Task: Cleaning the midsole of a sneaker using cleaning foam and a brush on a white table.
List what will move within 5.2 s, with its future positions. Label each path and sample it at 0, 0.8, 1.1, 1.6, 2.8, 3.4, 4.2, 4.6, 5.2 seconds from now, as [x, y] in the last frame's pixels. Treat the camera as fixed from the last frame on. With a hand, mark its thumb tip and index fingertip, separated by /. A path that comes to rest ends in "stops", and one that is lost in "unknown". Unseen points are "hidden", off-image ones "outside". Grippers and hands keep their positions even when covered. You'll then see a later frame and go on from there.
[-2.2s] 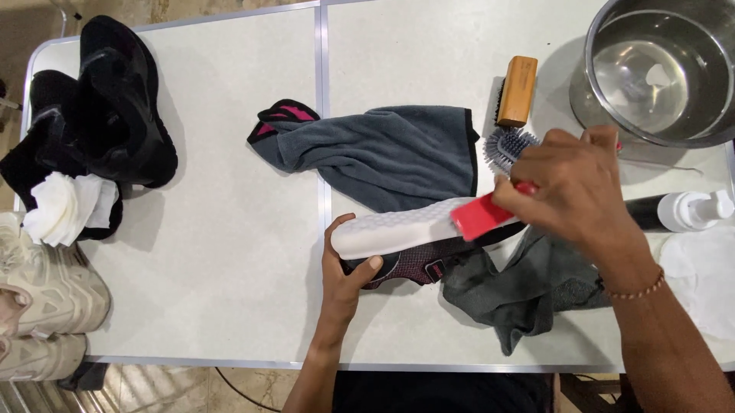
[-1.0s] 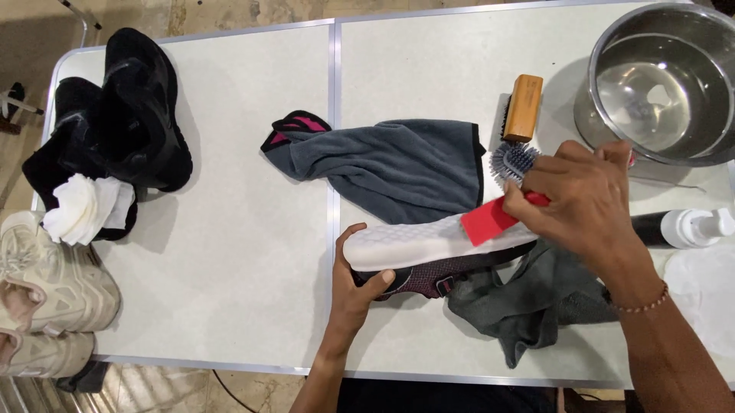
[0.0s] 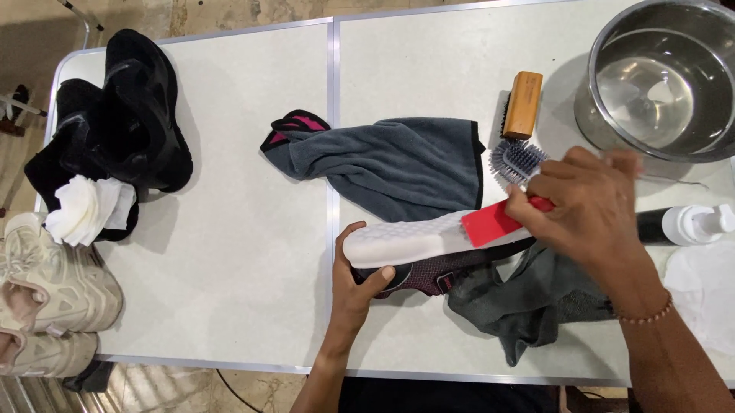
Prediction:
red scrub brush: [504, 218] [528, 222] [519, 226] [529, 215] [523, 223] [534, 216] [523, 222] [525, 221] [517, 226]
left hand: [390, 269]/[366, 225] [398, 284]/[352, 231] [392, 282]/[351, 230] [391, 278]/[351, 228] [393, 278]/[355, 227] stops
right hand: [510, 190]/[540, 213] [554, 204]/[569, 239] [545, 204]/[558, 230] [555, 196]/[562, 222] [548, 201]/[558, 232] [554, 200]/[568, 229] [544, 203]/[564, 236] [548, 201]/[571, 236] [537, 206]/[555, 235]

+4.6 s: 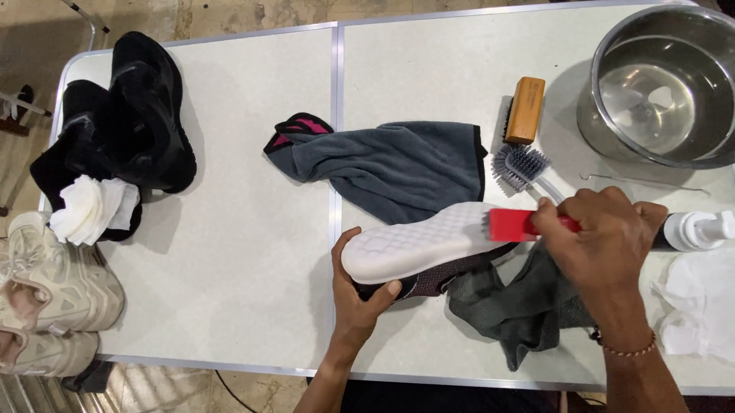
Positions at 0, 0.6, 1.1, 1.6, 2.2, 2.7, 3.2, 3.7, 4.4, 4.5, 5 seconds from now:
right hand: [549, 205]/[572, 241] [539, 211]/[556, 239] [552, 203]/[570, 233] [548, 205]/[566, 236] [558, 204]/[577, 239] [560, 201]/[575, 233] [549, 209]/[564, 241] [554, 207]/[566, 237] [551, 208]/[571, 245] [550, 208]/[565, 241] [552, 206]/[566, 241]

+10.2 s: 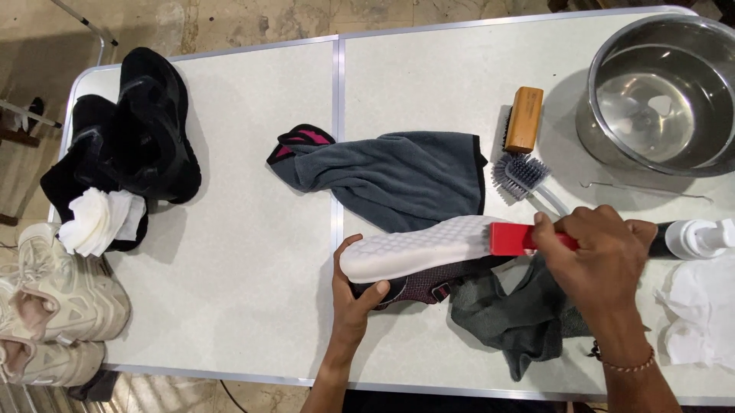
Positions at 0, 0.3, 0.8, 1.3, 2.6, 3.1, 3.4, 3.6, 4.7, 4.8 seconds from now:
red scrub brush: [525, 240] [536, 234] [535, 230] [541, 230] [521, 236] [526, 247] [528, 250] [536, 235] [531, 243] [536, 237]
right hand: [546, 220]/[564, 253] [556, 213]/[570, 248] [560, 212]/[576, 247] [566, 211]/[580, 247] [543, 214]/[562, 249] [542, 224]/[560, 249] [546, 220]/[567, 257] [557, 210]/[577, 249] [548, 216]/[571, 253] [558, 211]/[580, 249]

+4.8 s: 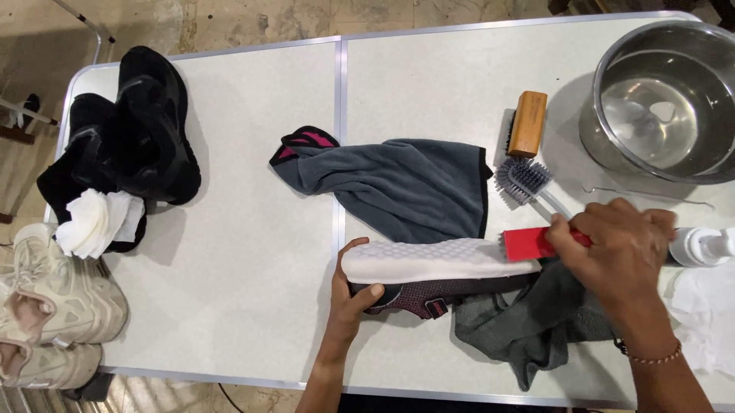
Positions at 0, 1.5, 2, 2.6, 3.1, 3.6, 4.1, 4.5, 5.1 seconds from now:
red scrub brush: [540, 242] [548, 256] [545, 261] [547, 247] [552, 252] [553, 255] [553, 253] [540, 260] [541, 260]
right hand: [562, 217]/[585, 255] [565, 227]/[590, 266] [559, 233]/[580, 271] [570, 224]/[585, 261] [573, 230]/[596, 269] [576, 232]/[589, 270] [574, 233]/[588, 272] [559, 234]/[585, 275] [565, 240]/[582, 278]

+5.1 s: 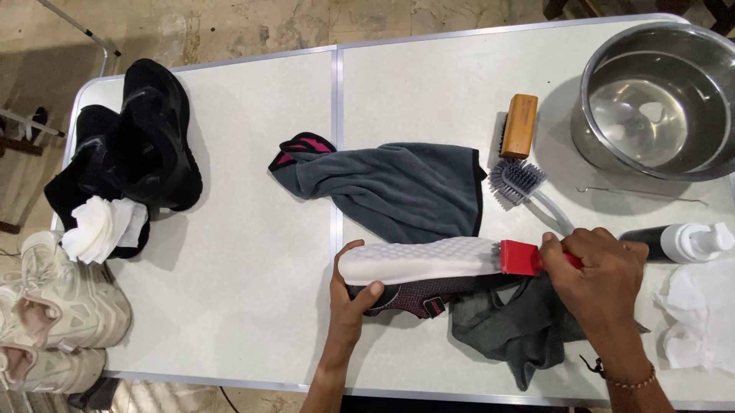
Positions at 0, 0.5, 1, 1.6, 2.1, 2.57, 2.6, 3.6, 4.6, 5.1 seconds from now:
red scrub brush: [533, 259] [534, 258] [543, 258] [540, 259] [537, 257] [536, 255] [538, 255] [545, 255] [552, 255] [552, 254]
right hand: [556, 239]/[573, 276] [557, 237]/[576, 274] [564, 235]/[581, 272] [559, 234]/[583, 275] [559, 230]/[578, 272] [559, 232]/[579, 272] [558, 231]/[579, 272] [562, 234]/[583, 275] [571, 237]/[591, 276] [567, 236]/[593, 276]

